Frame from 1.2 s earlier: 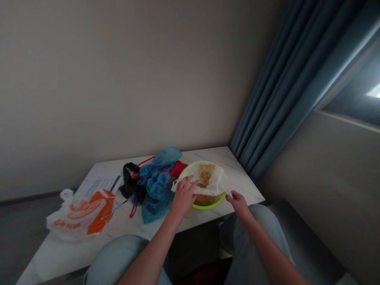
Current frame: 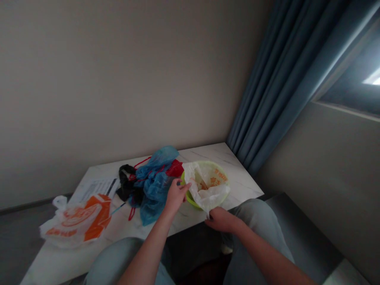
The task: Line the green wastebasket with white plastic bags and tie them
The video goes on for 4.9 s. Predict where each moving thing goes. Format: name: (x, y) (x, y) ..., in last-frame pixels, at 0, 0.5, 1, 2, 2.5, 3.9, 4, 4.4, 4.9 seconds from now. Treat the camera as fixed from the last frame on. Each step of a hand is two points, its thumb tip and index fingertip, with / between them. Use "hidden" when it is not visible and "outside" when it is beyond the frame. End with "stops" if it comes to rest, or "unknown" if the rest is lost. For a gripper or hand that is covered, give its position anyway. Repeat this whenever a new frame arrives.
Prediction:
left hand: (191, 184)/(185, 181) (192, 185)/(193, 186) (182, 180)/(183, 185) (184, 181)/(183, 192) (176, 181)/(178, 185) (190, 208)/(190, 209) (188, 203)/(188, 204) (177, 180)/(180, 192) (186, 183)/(185, 185)
right hand: (208, 222)/(204, 217) (204, 224)/(201, 221) (203, 223)/(200, 220) (209, 228)/(206, 227) (208, 228)/(205, 227) (230, 185)/(230, 180) (231, 180)/(231, 176) (226, 162)/(221, 167) (221, 167)/(217, 172)

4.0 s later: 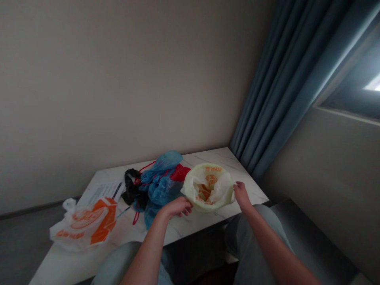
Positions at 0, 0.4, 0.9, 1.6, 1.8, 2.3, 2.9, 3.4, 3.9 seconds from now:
white plastic bag with orange print: (208, 187) (208, 187) (208, 187) (208, 187) (207, 187) (206, 183) (205, 191) stops
left hand: (191, 207)/(192, 208) (181, 184)/(184, 196) (190, 187)/(189, 189) (191, 186)/(188, 184) (184, 182)/(184, 181) (185, 182)/(186, 183) (180, 182)/(179, 184) (179, 180)/(178, 182) (185, 189)/(186, 190)
right hand: (234, 185)/(234, 181) (230, 167)/(224, 171) (225, 171)/(220, 177) (224, 173)/(225, 173) (226, 176)/(227, 176) (226, 181)/(226, 185) (226, 197)/(228, 208) (223, 198)/(226, 208) (228, 179)/(227, 183)

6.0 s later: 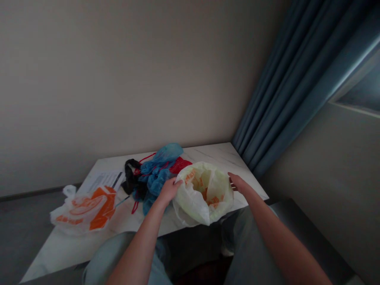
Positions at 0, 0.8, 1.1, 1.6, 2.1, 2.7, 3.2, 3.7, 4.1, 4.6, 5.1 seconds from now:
green plastic wastebasket: (204, 192) (206, 186) (207, 188) (204, 186) (206, 184) (210, 186) (211, 200) (207, 188) stops
white plastic bag with orange print: (203, 193) (205, 186) (206, 187) (203, 184) (204, 183) (209, 186) (210, 200) (206, 188) (204, 184) (206, 182) (201, 184)
left hand: (183, 180)/(184, 182) (189, 185)/(189, 176) (190, 190)/(189, 177) (185, 183)/(183, 175) (187, 181)/(183, 180) (193, 194)/(193, 191) (190, 190)/(189, 188) (184, 182)/(183, 182) (181, 179)/(179, 178) (172, 174)/(172, 182) (175, 175)/(180, 190)
right hand: (227, 173)/(226, 178) (227, 173)/(227, 171) (229, 173)/(233, 160) (221, 179)/(218, 162) (222, 170)/(219, 167) unknown

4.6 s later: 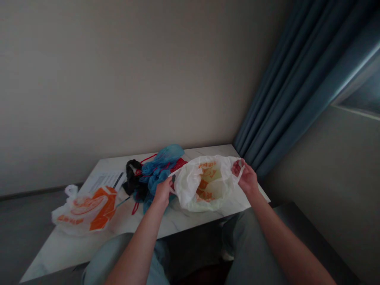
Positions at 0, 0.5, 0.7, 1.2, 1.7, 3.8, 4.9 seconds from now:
left hand: (172, 176)/(173, 184) (176, 176)/(180, 192) (174, 173)/(184, 184) (192, 206)/(199, 184) (170, 180)/(171, 177) (157, 174)/(163, 175) (196, 188)/(195, 175)
right hand: (243, 164)/(243, 161) (217, 183)/(225, 163) (215, 184)/(217, 170) (225, 177)/(224, 170) (243, 169)/(242, 169) (238, 166)/(234, 165) (221, 180)/(215, 166)

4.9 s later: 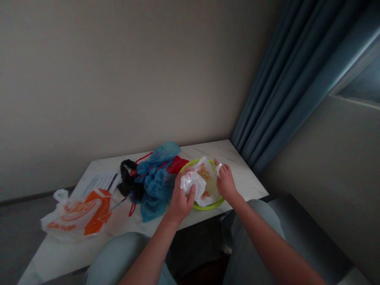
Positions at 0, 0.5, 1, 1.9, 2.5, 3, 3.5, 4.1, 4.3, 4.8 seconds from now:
white plastic bag with orange print: (200, 182) (197, 185) (199, 186) (202, 187) (202, 186) (201, 186) (198, 189) (201, 184) stops
left hand: (194, 186)/(192, 173) (208, 192)/(211, 182) (205, 183)/(204, 177) (200, 179)/(200, 178) (205, 183)/(204, 183) (197, 178)/(198, 176) (197, 183)/(199, 188) (185, 174)/(187, 172) (174, 170)/(175, 169) (188, 175)/(187, 172)
right hand: (219, 176)/(213, 163) (207, 178)/(207, 180) (205, 184)/(202, 181) (206, 175)/(207, 179) (209, 173)/(211, 182) (205, 183)/(205, 179) (207, 181)/(201, 182) (212, 174)/(212, 176) (219, 169)/(220, 173) (212, 174)/(215, 178)

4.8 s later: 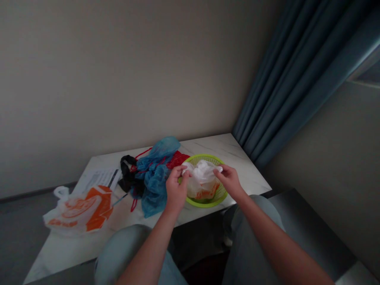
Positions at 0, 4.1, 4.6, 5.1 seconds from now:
white plastic bag with orange print: hidden (127, 262) (185, 210) (196, 180)
right hand: (214, 171)/(217, 174) outside/(162, 246) (252, 184)/(254, 176) (241, 169)/(236, 157)

